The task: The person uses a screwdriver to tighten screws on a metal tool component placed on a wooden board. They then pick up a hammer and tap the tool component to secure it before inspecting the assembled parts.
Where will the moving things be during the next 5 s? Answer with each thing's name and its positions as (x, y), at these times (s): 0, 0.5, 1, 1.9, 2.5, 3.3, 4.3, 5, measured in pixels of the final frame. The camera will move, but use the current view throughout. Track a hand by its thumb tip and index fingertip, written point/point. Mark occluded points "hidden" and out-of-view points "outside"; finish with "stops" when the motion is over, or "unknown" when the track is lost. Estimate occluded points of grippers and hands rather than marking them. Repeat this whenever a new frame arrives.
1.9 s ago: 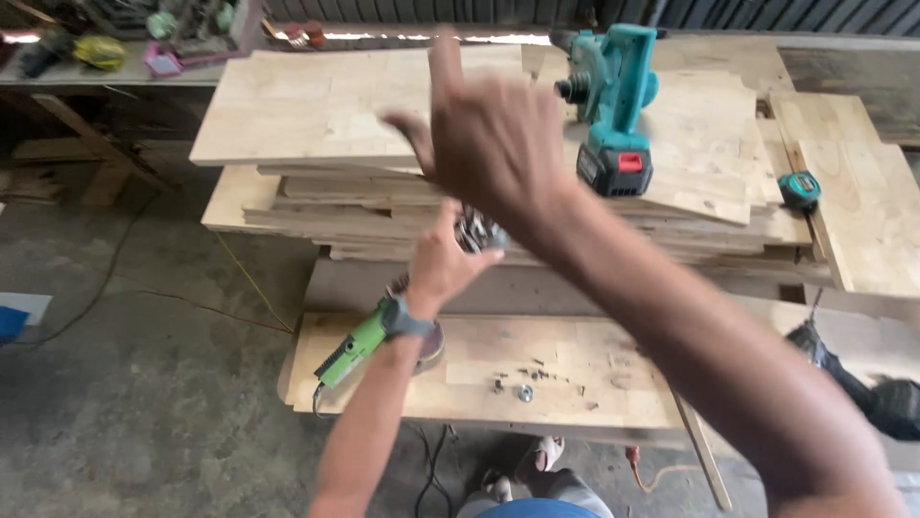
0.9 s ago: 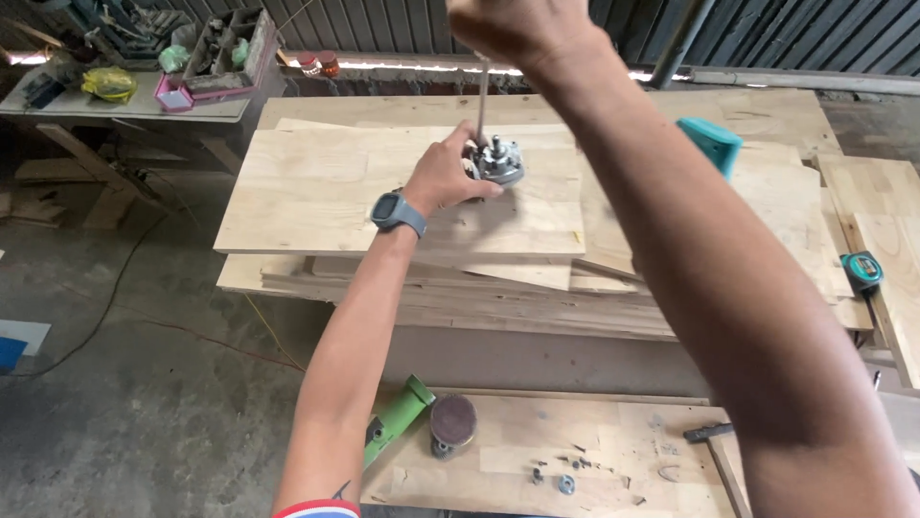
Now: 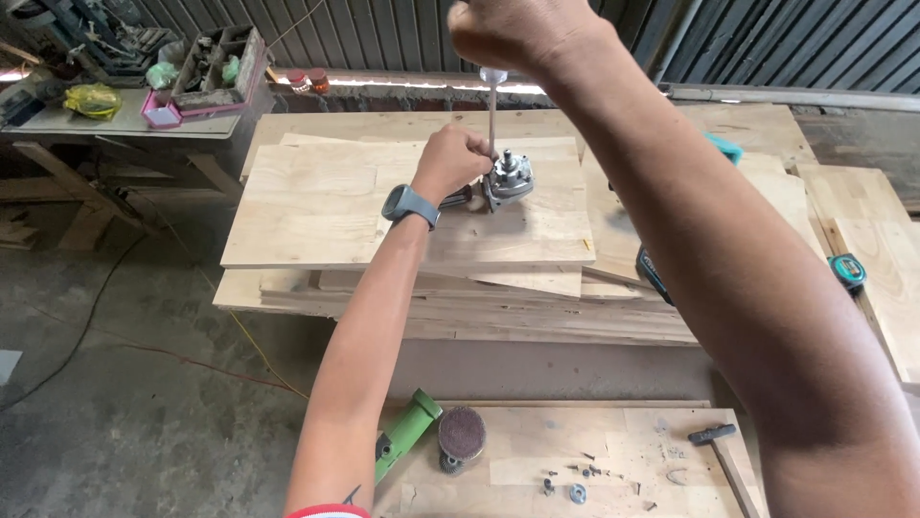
purple-handled screwdriver: (493, 83) hidden hidden outside (794, 516) (639, 74) (555, 118) (604, 105)
metal grinder gear head with armature: (497, 181) (503, 180) (497, 180) (465, 176) (465, 176) (499, 172) (448, 184) (454, 180)
left hand: (479, 165)/(481, 174) (477, 158)/(482, 169) (486, 154)/(483, 163) (568, 397)/(572, 403) (590, 425)/(595, 424) (529, 192)/(514, 158) (538, 203)/(526, 159) (542, 209)/(530, 176)

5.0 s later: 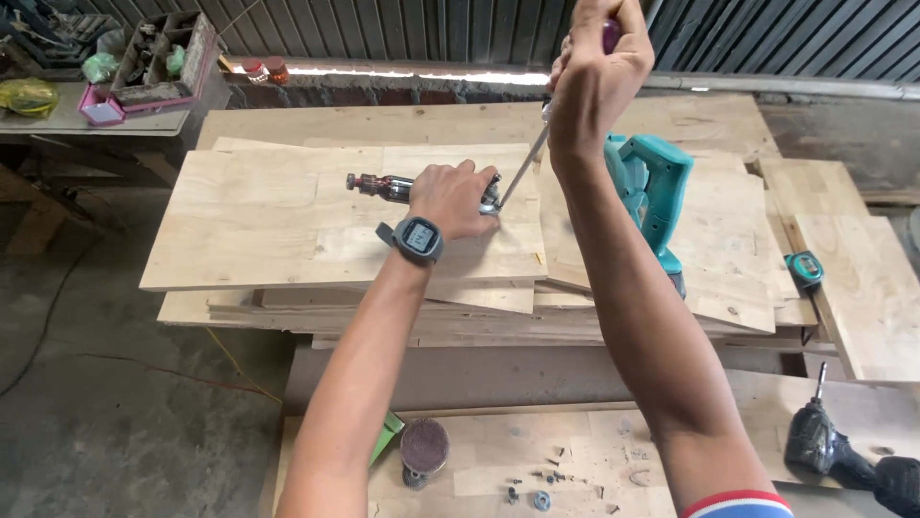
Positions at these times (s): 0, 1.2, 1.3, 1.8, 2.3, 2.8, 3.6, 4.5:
purple-handled screwdriver: (546, 122) (575, 113) (568, 117) (564, 101) (561, 104) (559, 123) (577, 133) (571, 138)
left hand: (497, 221)/(485, 185) (498, 226)/(481, 184) (499, 228)/(480, 188) (499, 225)/(481, 187) (502, 229)/(487, 180) (499, 233)/(485, 186) (481, 230)/(483, 161) (493, 229)/(497, 208)
right hand: outside/(578, 37) (610, 32)/(603, 41) (615, 33)/(619, 47) (599, 14)/(604, 52) (536, 28)/(583, 52) (537, 45)/(586, 40) (605, 100)/(600, 74) (550, 89)/(593, 73)

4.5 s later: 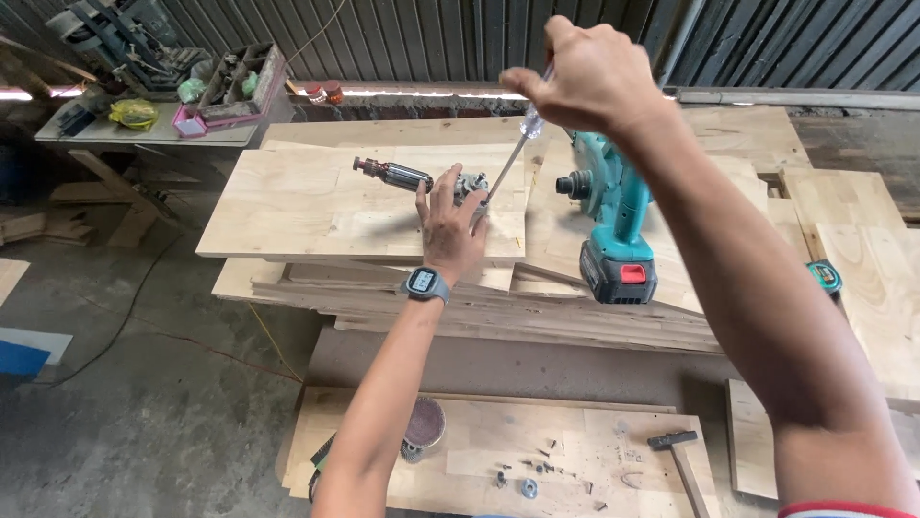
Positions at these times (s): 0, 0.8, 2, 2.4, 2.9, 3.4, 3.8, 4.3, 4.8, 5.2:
purple-handled screwdriver: (529, 127) (529, 126) (532, 134) (518, 127) (531, 136) (532, 131) (503, 167) (517, 117) (522, 107) (528, 126)
metal grinder gear head with armature: (420, 181) (420, 181) (422, 179) (446, 189) (454, 189) (420, 180) (409, 179) stops
left hand: (483, 217)/(484, 197) (482, 210)/(486, 192) (481, 215)/(489, 191) (422, 188)/(433, 161) (473, 203)/(479, 181) (491, 208)/(492, 184) (536, 115)/(535, 124) (557, 117)/(526, 78) (548, 111)/(538, 72) (530, 122)/(513, 95)
right hand: (506, 84)/(547, 72) (504, 71)/(553, 56) (549, 96)/(530, 54) (541, 100)/(521, 67) (534, 80)/(540, 70) (545, 84)/(532, 76) (485, 58)/(508, 42) (504, 27)/(515, 51) (513, 23)/(523, 57) (518, 33)/(548, 81)

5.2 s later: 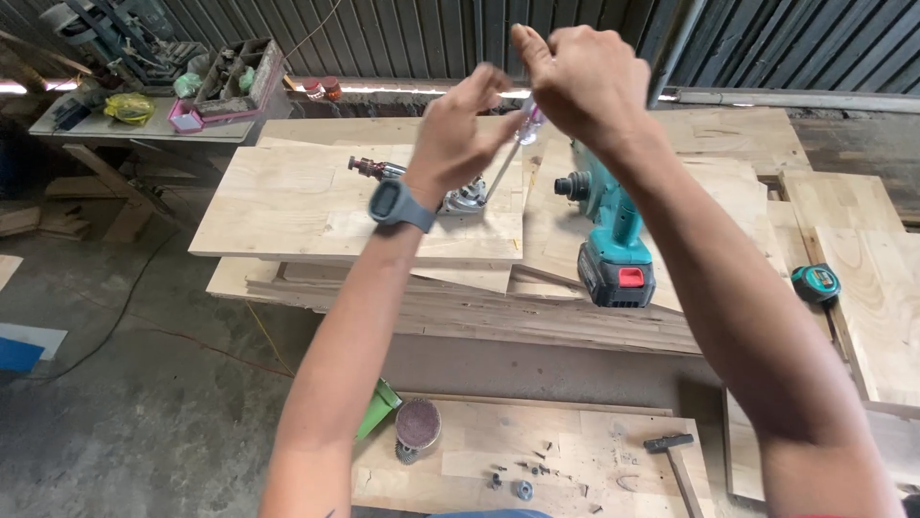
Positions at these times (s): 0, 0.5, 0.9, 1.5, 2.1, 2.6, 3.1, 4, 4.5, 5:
purple-handled screwdriver: (526, 127) (545, 133) (555, 134) (557, 137) (555, 139) (544, 123) (530, 147) (622, 450) (598, 465) (601, 470)
metal grinder gear head with armature: (457, 194) (454, 191) (459, 190) (463, 193) (469, 191) (426, 177) (426, 178) (401, 178) (443, 186) (443, 186)
left hand: (528, 123)/(511, 95) (429, 181)/(439, 188) (424, 179)/(453, 178) (425, 178)/(433, 182) (421, 178)/(462, 163) (472, 203)/(499, 189) (482, 193)/(486, 202) (480, 192)/(476, 201) (485, 171)/(491, 172) (496, 451)/(493, 455)
right hand: (517, 32)/(547, 81) (551, 64)/(574, 106) (576, 68)/(582, 106) (581, 63)/(593, 107) (588, 73)/(596, 110) (546, 66)/(577, 72) (527, 109)/(540, 86) (668, 456)/(666, 448) (635, 477)/(628, 473) (637, 477)/(627, 475)

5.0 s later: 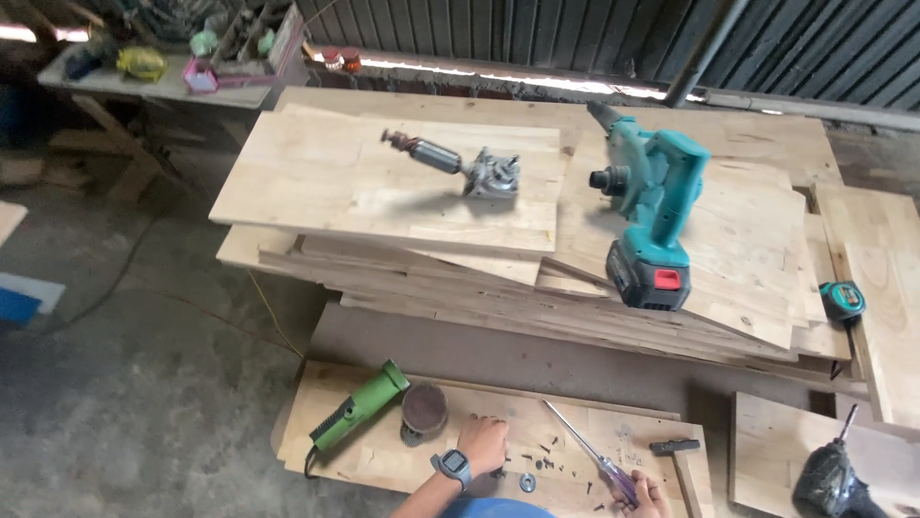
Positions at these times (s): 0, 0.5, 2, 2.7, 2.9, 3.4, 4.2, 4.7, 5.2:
purple-handled screwdriver: (604, 466) (619, 464) (609, 157) (604, 146) (577, 113) (560, 103) (562, 88) (564, 77) (553, 67)
metal grinder gear head with armature: (463, 165) (463, 165) (441, 157) (435, 156) (430, 156) (428, 160) (428, 158) (427, 156) (485, 179)
left hand: (503, 440)/(499, 444) (505, 441)/(502, 435) (486, 207)/(507, 157) (491, 208)/(502, 163) (495, 208)/(496, 167) (495, 205)/(491, 174) (492, 200)/(490, 179) (494, 207)/(502, 160) (551, 76)/(566, 68)
right hand: (640, 476)/(630, 473) (658, 480)/(652, 477) (686, 127)/(687, 127) (652, 107)/(661, 113) (602, 36)/(620, 71) outside/(610, 54) outside/(567, 17) (589, 44)/(590, 30) (542, 8)/(546, 6)

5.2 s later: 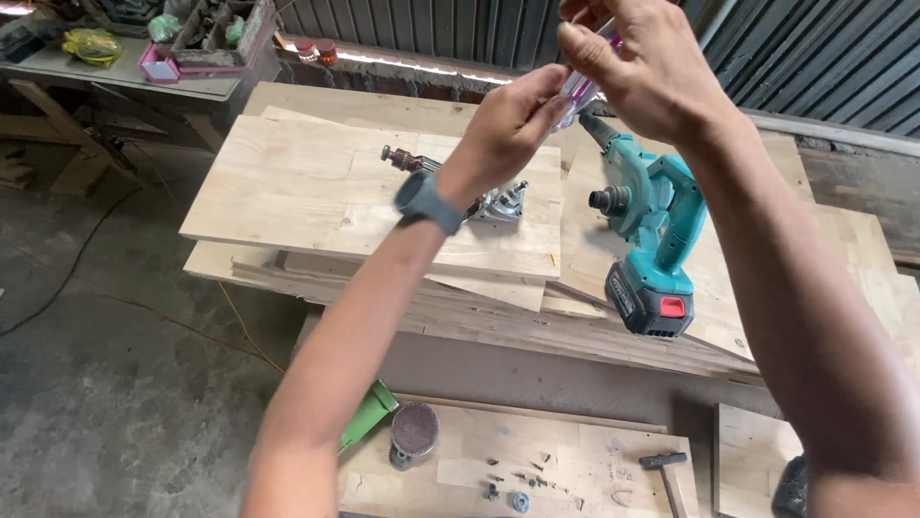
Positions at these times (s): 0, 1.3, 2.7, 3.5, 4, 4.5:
purple-handled screwdriver: (575, 95) (597, 89) (601, 90) (592, 96) (590, 125) (566, 124)
left hand: (571, 102)/(584, 94) (637, 96)/(615, 61) (635, 94)/(621, 19) (630, 126)/(602, 63) (488, 179)/(514, 172) (483, 202)/(499, 189)
right hand: (576, 37)/(572, 31) (610, 2)/(595, 59) (606, 16)/(600, 37) (597, 17)/(614, 46) (600, 36)/(622, 53) (596, 85)/(579, 32)

